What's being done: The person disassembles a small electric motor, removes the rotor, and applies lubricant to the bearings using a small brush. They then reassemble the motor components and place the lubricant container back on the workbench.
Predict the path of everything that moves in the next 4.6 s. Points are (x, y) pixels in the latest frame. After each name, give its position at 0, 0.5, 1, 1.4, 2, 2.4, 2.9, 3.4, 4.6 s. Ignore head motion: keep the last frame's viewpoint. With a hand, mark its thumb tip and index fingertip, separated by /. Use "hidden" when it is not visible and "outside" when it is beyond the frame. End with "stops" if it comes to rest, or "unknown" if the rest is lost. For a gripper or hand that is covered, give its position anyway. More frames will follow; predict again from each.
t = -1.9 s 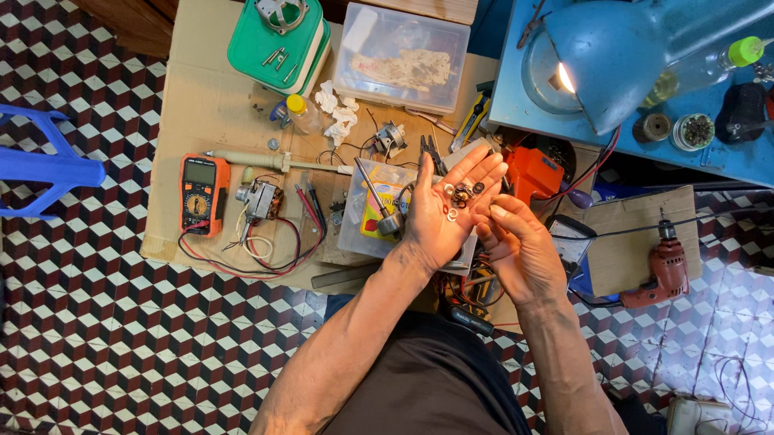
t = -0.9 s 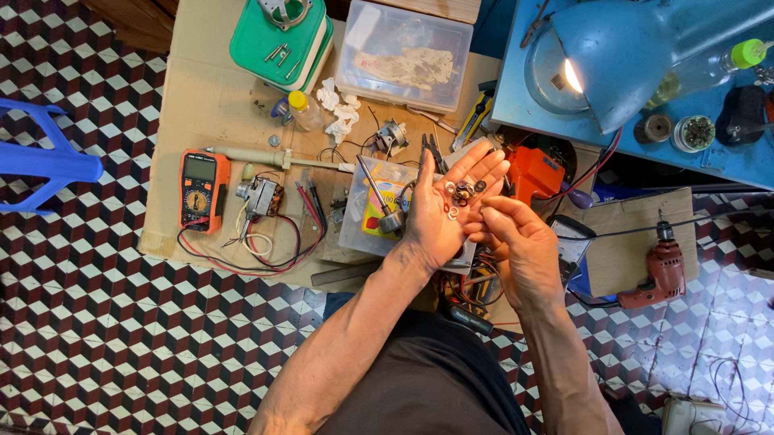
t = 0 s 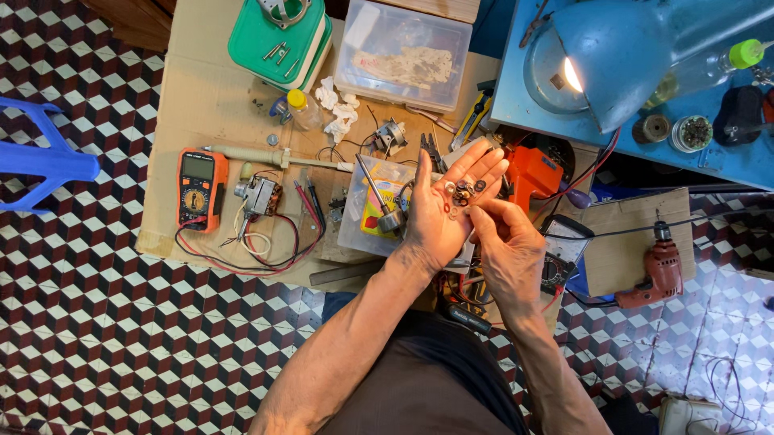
right hand: (475, 212)/(475, 206) (467, 210)/(473, 202) (473, 210)/(475, 207) (498, 202)/(489, 201) (512, 199)/(496, 199) (512, 199)/(498, 195) (510, 200)/(497, 198) (471, 226)/(464, 218) (453, 228)/(453, 207)

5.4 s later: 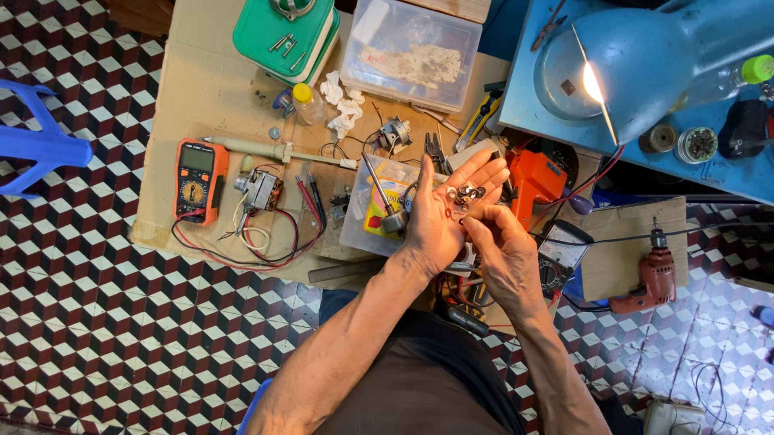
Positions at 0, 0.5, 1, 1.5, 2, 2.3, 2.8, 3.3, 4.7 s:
handful of small washers: (463, 197) (451, 199) (448, 211) (448, 218) (455, 225) hidden hidden hidden hidden
small dark washer: (462, 221) (475, 219) hidden hidden hidden hidden hidden hidden (497, 261)
left hand: (421, 154)/(487, 152) (413, 155)/(476, 155) (413, 167)/(474, 172) (411, 174)/(477, 179) (425, 189)/(485, 193) (432, 192)/(485, 193) (435, 205)/(484, 195) (449, 221)/(479, 179) (380, 209)/(368, 199)
right hand: (470, 223)/(467, 219) (482, 227)/(481, 217) (461, 287)/(464, 258) (464, 273)/(465, 261) (466, 268)/(467, 256) (461, 271)/(461, 259) (463, 269)/(463, 258) (463, 269)/(463, 259) (510, 270)/(507, 254)

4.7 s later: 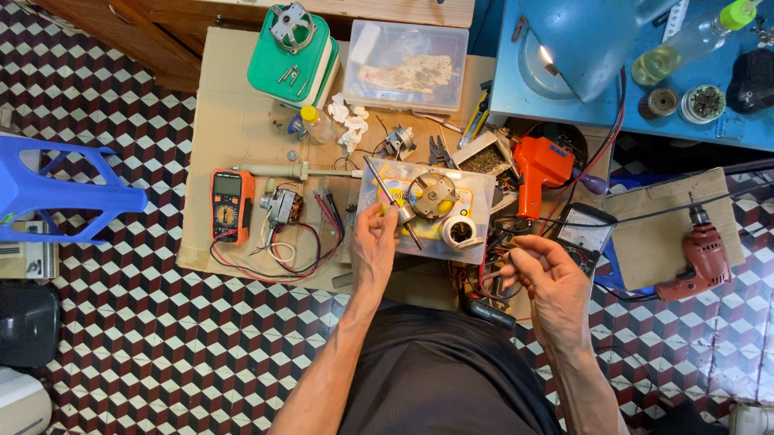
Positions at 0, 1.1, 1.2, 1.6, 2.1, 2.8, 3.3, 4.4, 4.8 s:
motor rotor with steel shaft: (399, 213) (361, 221) (352, 216) (339, 218) (358, 220) (356, 221) (364, 228) (354, 228) (306, 213)
small dark washer: (508, 245) (514, 223) (524, 213) (456, 239) (403, 216) hidden hidden hidden hidden
left hand: (392, 211)/(383, 206) (349, 221)/(361, 209) (336, 223)/(350, 209) (327, 219)/(339, 208) (355, 226)/(358, 207) (362, 231)/(361, 206) (363, 237)/(365, 208) (353, 232)/(350, 218) (317, 215)/(315, 201)
right hand: (520, 252)/(517, 238) (530, 229)/(525, 218) (540, 217)/(534, 207) (470, 252)/(464, 242) (404, 220)/(406, 218) (384, 234)/(389, 220) (386, 234)/(390, 223) (402, 240)/(406, 229) (460, 249)/(472, 238)

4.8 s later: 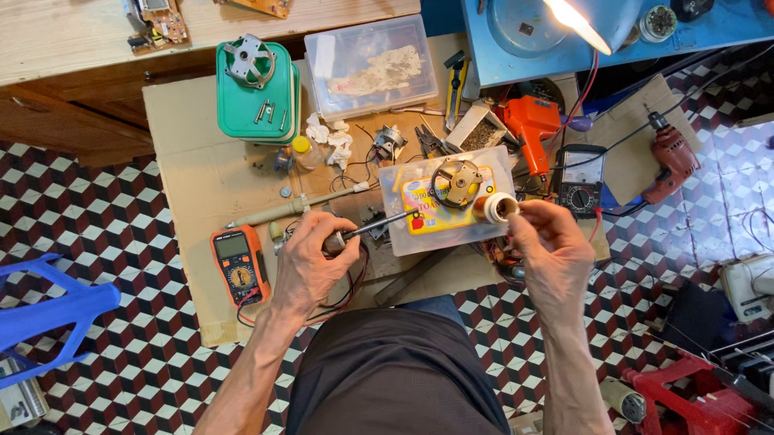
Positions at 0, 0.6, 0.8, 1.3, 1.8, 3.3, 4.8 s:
motor rotor with steel shaft: (337, 242) (355, 238) (356, 238) (352, 235) (360, 237) (388, 230) (415, 252)
left hand: (358, 240)/(350, 226) (376, 236)/(366, 226) (378, 236)/(368, 226) (372, 230)/(361, 222) (379, 233)/(368, 226) (402, 235)/(391, 210) (441, 256)/(420, 233)
right hand: (516, 221)/(521, 207) (523, 205)/(519, 198) (527, 199)/(523, 194) (434, 225)/(438, 213) (422, 219)/(426, 213) (484, 207)/(474, 199) (489, 219)/(485, 209)

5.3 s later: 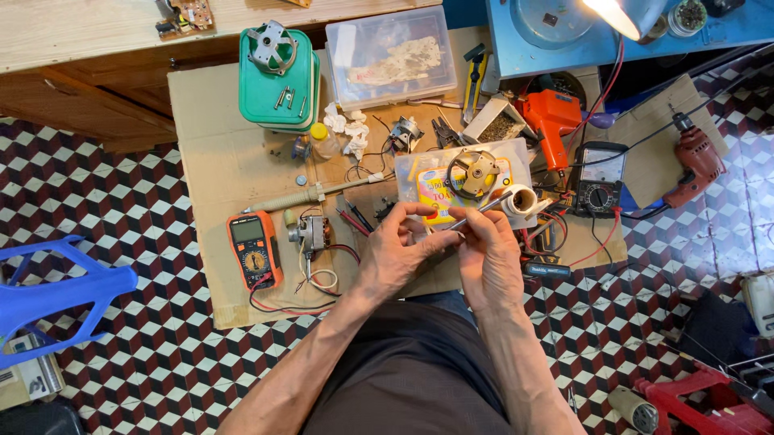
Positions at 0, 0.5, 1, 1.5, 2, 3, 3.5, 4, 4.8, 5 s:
motor rotor with steel shaft: (435, 239) (439, 252) (426, 237) (434, 231) (435, 234) (378, 228) (388, 226) (378, 252) (389, 248) (394, 245)
left hand: (448, 236)/(433, 210) (434, 223)/(441, 231) (452, 246)/(435, 213) (448, 241)/(445, 212) (443, 241)/(443, 219) (369, 204)/(385, 211) (372, 207)/(391, 208) (399, 254)/(390, 248) (407, 246)/(399, 237) (408, 245)/(403, 235)
right hand: (477, 215)/(479, 212) (495, 209)/(476, 204) (462, 230)/(453, 222) (465, 231)/(460, 218) (462, 232)/(457, 222) (433, 210)/(435, 203) (429, 212)/(436, 208) (466, 206)/(458, 203) (474, 222)/(473, 206) (470, 220)/(472, 203)

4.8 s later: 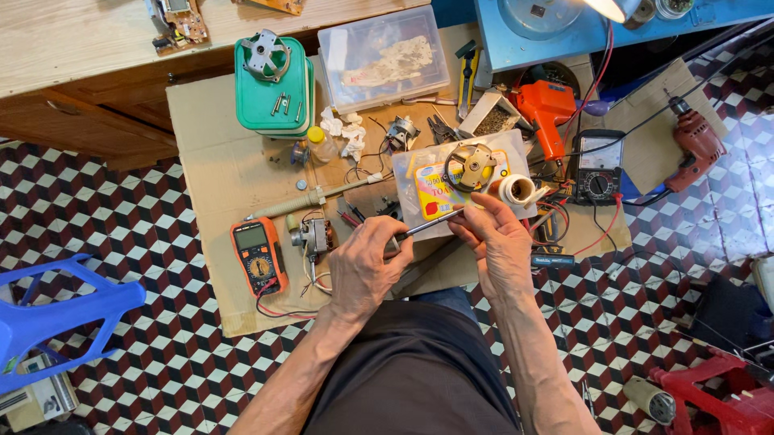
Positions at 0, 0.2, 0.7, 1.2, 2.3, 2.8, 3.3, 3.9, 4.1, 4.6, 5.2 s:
motor rotor with steel shaft: (392, 243) (397, 240) (416, 252) (408, 234) (397, 159) (358, 181) (349, 181) (362, 180) (367, 179) (420, 139) (381, 188)
left hand: (410, 240)/(401, 231) (411, 238)/(405, 228) (423, 247)/(424, 248) (429, 238)/(419, 221) (409, 178)/(395, 150) (363, 203)/(361, 172) (368, 190)/(357, 159) (381, 186)/(371, 155) (386, 186)/(374, 159) (435, 121)/(435, 128) (399, 172)/(397, 182)
right hand: (475, 213)/(474, 198) (471, 211)/(473, 195) (477, 217)/(487, 185) (484, 213)/(499, 175) (437, 154)/(439, 137) (418, 183)/(421, 174) (486, 158)/(471, 155) (476, 160)/(470, 151) (486, 126)/(479, 119) (452, 118)/(449, 111) (418, 172)/(411, 165)

